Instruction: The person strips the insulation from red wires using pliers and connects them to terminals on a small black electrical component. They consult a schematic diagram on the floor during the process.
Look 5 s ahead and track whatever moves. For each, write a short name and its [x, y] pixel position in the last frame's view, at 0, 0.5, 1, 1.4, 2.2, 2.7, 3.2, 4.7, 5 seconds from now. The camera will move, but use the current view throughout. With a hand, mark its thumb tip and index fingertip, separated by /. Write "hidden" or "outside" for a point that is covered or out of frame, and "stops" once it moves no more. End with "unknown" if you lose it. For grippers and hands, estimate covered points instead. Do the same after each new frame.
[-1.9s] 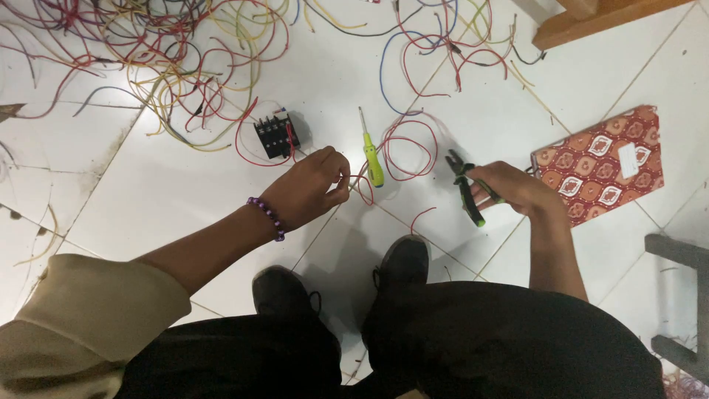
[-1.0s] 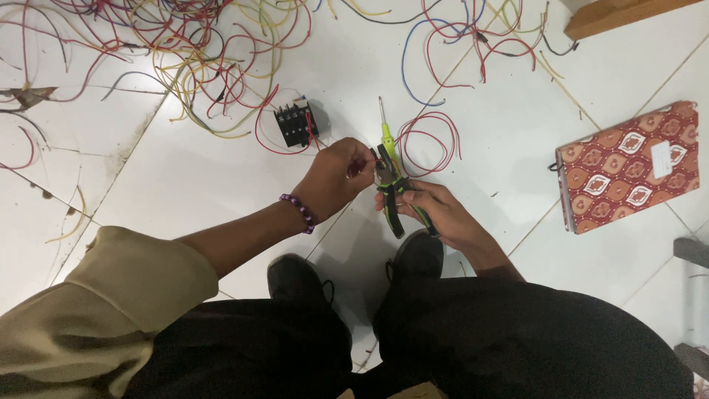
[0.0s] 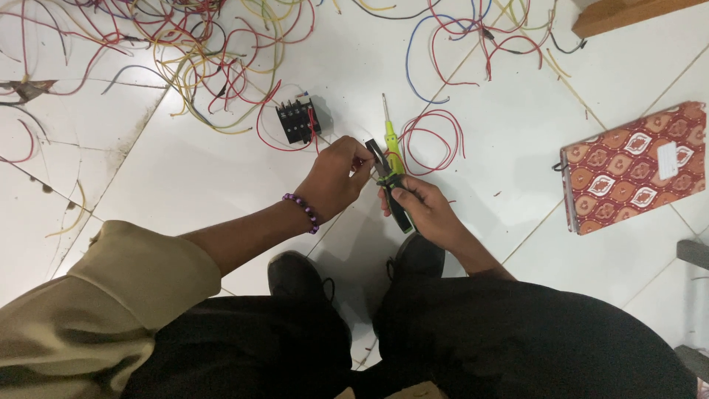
green and black pliers: [390, 181] [393, 183] [402, 179] [406, 189] stops
right hand: [389, 186]/[391, 208] [393, 185]/[388, 208] [397, 186]/[401, 204] [405, 201]/[416, 216] [403, 201]/[415, 217] [404, 200]/[416, 214] [406, 199]/[418, 208] [401, 194]/[416, 203] [401, 196]/[413, 201]

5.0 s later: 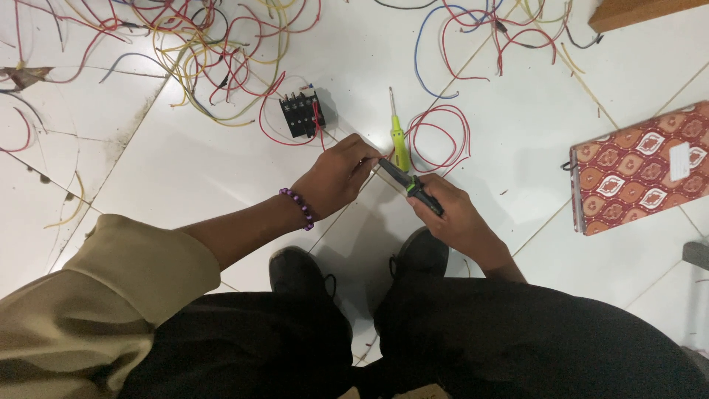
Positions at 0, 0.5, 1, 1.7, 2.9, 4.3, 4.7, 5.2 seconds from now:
green and black pliers: [411, 185] [404, 191] [425, 154] [557, 151] [426, 179] [422, 180] [422, 181] [436, 146]
black electrical component: [302, 113] [302, 113] [327, 119] hidden [344, 119] stops
red wire: [380, 157] [379, 162] [400, 126] [372, 125] [386, 149] [388, 149] [389, 151] [401, 135]
left hand: [373, 160]/[378, 158] [371, 167]/[360, 173] [398, 136]/[384, 146] [368, 130]/[361, 148] [392, 151]/[392, 146] [387, 152]/[380, 154] [385, 156]/[388, 150] [378, 147]/[389, 148]
right hand: [407, 194]/[419, 200] [403, 203]/[411, 195] [431, 160]/[440, 165] [545, 164]/[533, 173] [417, 185]/[432, 197] [416, 187]/[426, 192] [422, 191]/[429, 183] [448, 148]/[453, 152]

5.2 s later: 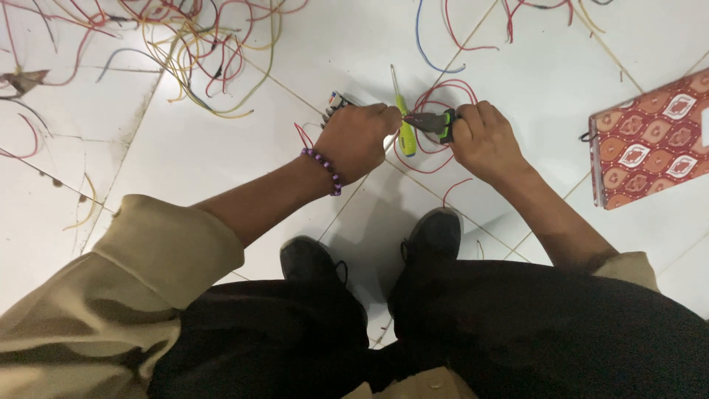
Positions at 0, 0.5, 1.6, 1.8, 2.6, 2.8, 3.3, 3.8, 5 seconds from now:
green and black pliers: [442, 124] [442, 120] [434, 111] [435, 100] [587, 85] [484, 128] [427, 153] [424, 158] [417, 167]
red wire: [403, 115] [398, 115] [388, 111] [390, 100] [360, 98] [366, 99] [378, 138] [376, 150] [375, 152]
left hand: [380, 130]/[392, 130] [371, 131]/[384, 134] [369, 129]/[375, 133] [369, 121]/[377, 124] [351, 104]/[357, 121] [353, 104]/[363, 110] [365, 136]/[371, 137] [362, 145]/[365, 153] [371, 159]/[353, 174]
right hand: [455, 126]/[461, 130] [457, 124]/[462, 126] [464, 115]/[457, 105] [469, 91]/[466, 86] [560, 116]/[572, 103] [469, 148]/[465, 145] [432, 163]/[427, 147] [436, 165]/[432, 163] [415, 183]/[424, 187]

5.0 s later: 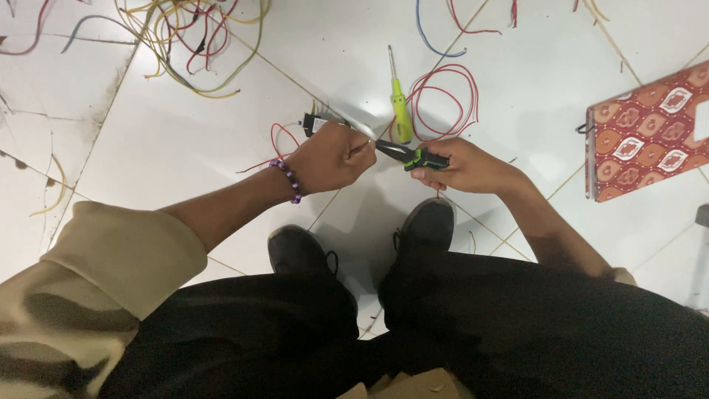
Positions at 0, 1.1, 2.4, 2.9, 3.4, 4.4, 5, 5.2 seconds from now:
green and black pliers: [414, 158] [417, 153] [426, 172] [428, 172] [426, 173] [424, 173] [535, 127] [474, 153]
red wire: [371, 141] [375, 146] [376, 147] [377, 147] [381, 150] [381, 151] [350, 139] [371, 145]
left hand: [367, 149]/[348, 163] [370, 143]/[347, 163] [376, 157]/[378, 150] [370, 155]/[369, 150] [370, 150]/[365, 154] [373, 157]/[371, 154] [338, 146]/[344, 153] [347, 152]/[366, 152]
right hand: [412, 174]/[421, 179] [435, 148]/[428, 141] [429, 183]/[425, 163] [433, 183]/[430, 166] [430, 184]/[428, 167] [431, 185]/[431, 167] [519, 135]/[540, 139] [464, 167]/[474, 172]

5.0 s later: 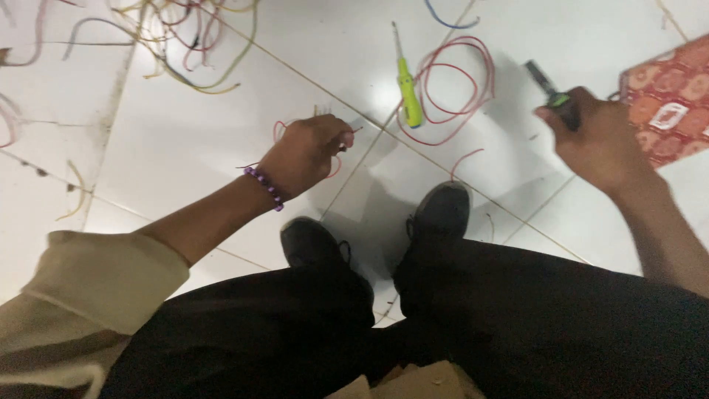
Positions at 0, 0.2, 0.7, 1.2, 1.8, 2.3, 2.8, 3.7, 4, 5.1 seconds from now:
green and black pliers: [557, 101] [488, 136] [426, 169] [424, 163] [424, 162] [425, 160] [426, 159] [513, 124] [450, 143] [487, 129]
red wire: [353, 131] [375, 136] [381, 140] [379, 142] [380, 142] [380, 141] [381, 142] [366, 127] [375, 135] [342, 152]
left hand: [342, 138]/[348, 146] [351, 145]/[370, 143] [369, 149]/[378, 147] [367, 158]/[376, 150] [368, 159]/[381, 146] [369, 161]/[379, 146] [368, 158]/[381, 147] [333, 153]/[361, 146] [363, 145]/[371, 144] [360, 156]/[360, 146]
right hand: [539, 112]/[564, 113] [478, 151]/[489, 156] [429, 179]/[425, 157] [427, 172]/[423, 147] [429, 170]/[426, 150] [436, 170]/[431, 147] [442, 170]/[437, 150] [504, 143]/[507, 134] [452, 153]/[451, 139] [349, 169]/[342, 129]

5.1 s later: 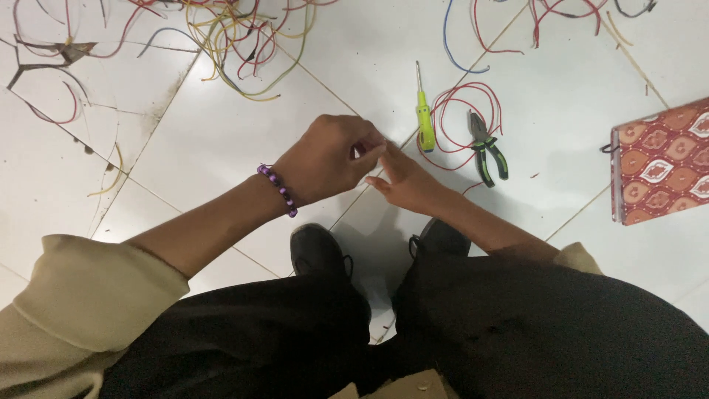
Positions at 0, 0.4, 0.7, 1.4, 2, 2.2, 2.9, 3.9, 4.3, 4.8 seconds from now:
black electrical component: hidden [361, 136] [397, 117] [367, 117] [369, 97] stops
red wire: [366, 147] [369, 187] [386, 154] [378, 144] [393, 118] [393, 124] [383, 141] [383, 146] stops
left hand: [381, 151]/[381, 145] [392, 204]/[393, 197] [395, 101]/[384, 62] [375, 142]/[358, 117] [392, 115]/[370, 114] [390, 118]/[368, 114] [387, 105]/[373, 104] [390, 121]/[370, 112] stops
right hand: [365, 175]/[363, 139] [368, 152]/[364, 135] [406, 141]/[393, 102] [426, 209]/[407, 194] [394, 128]/[397, 107] [403, 130]/[395, 131] [393, 156]/[377, 141] [393, 167]/[372, 151] [395, 169]/[374, 153] [397, 170]/[374, 156]

